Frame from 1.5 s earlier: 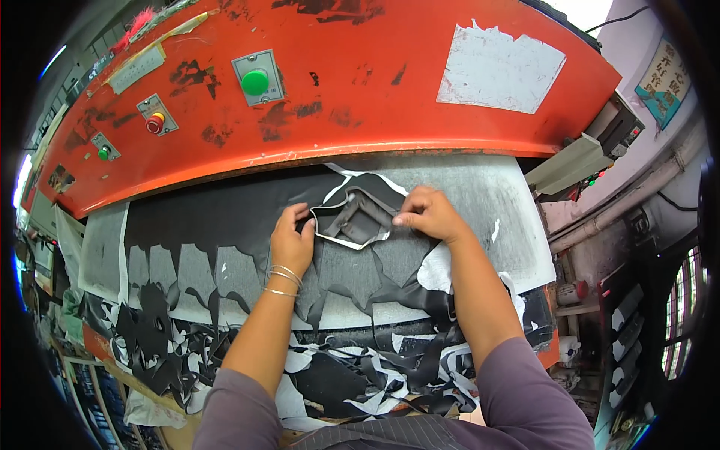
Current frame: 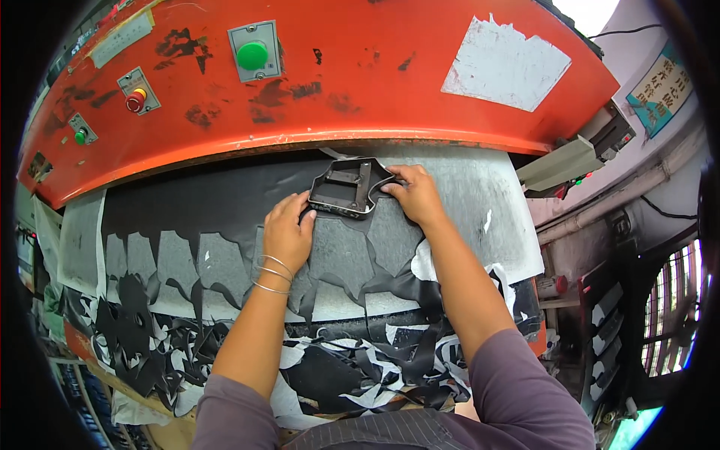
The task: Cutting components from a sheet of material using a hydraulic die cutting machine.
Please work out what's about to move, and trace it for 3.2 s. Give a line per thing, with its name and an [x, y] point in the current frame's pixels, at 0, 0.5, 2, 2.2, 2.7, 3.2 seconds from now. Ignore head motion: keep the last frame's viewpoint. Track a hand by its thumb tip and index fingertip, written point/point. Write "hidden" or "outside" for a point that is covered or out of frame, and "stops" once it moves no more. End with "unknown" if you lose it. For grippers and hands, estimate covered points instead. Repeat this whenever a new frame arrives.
metal cutting die: [349, 187] [353, 190] hidden hidden [346, 225] [360, 195]
left hand: [313, 219]/[307, 193] [326, 221]/[321, 170] [141, 323]/[135, 312] [312, 443]/[309, 430] [339, 439]/[327, 421] [325, 253]/[306, 219]
right hand: [386, 190]/[391, 169] [390, 191]/[398, 175] [293, 371]/[316, 347] [347, 441]/[350, 420] [366, 410]/[370, 395] [389, 205]/[398, 201]

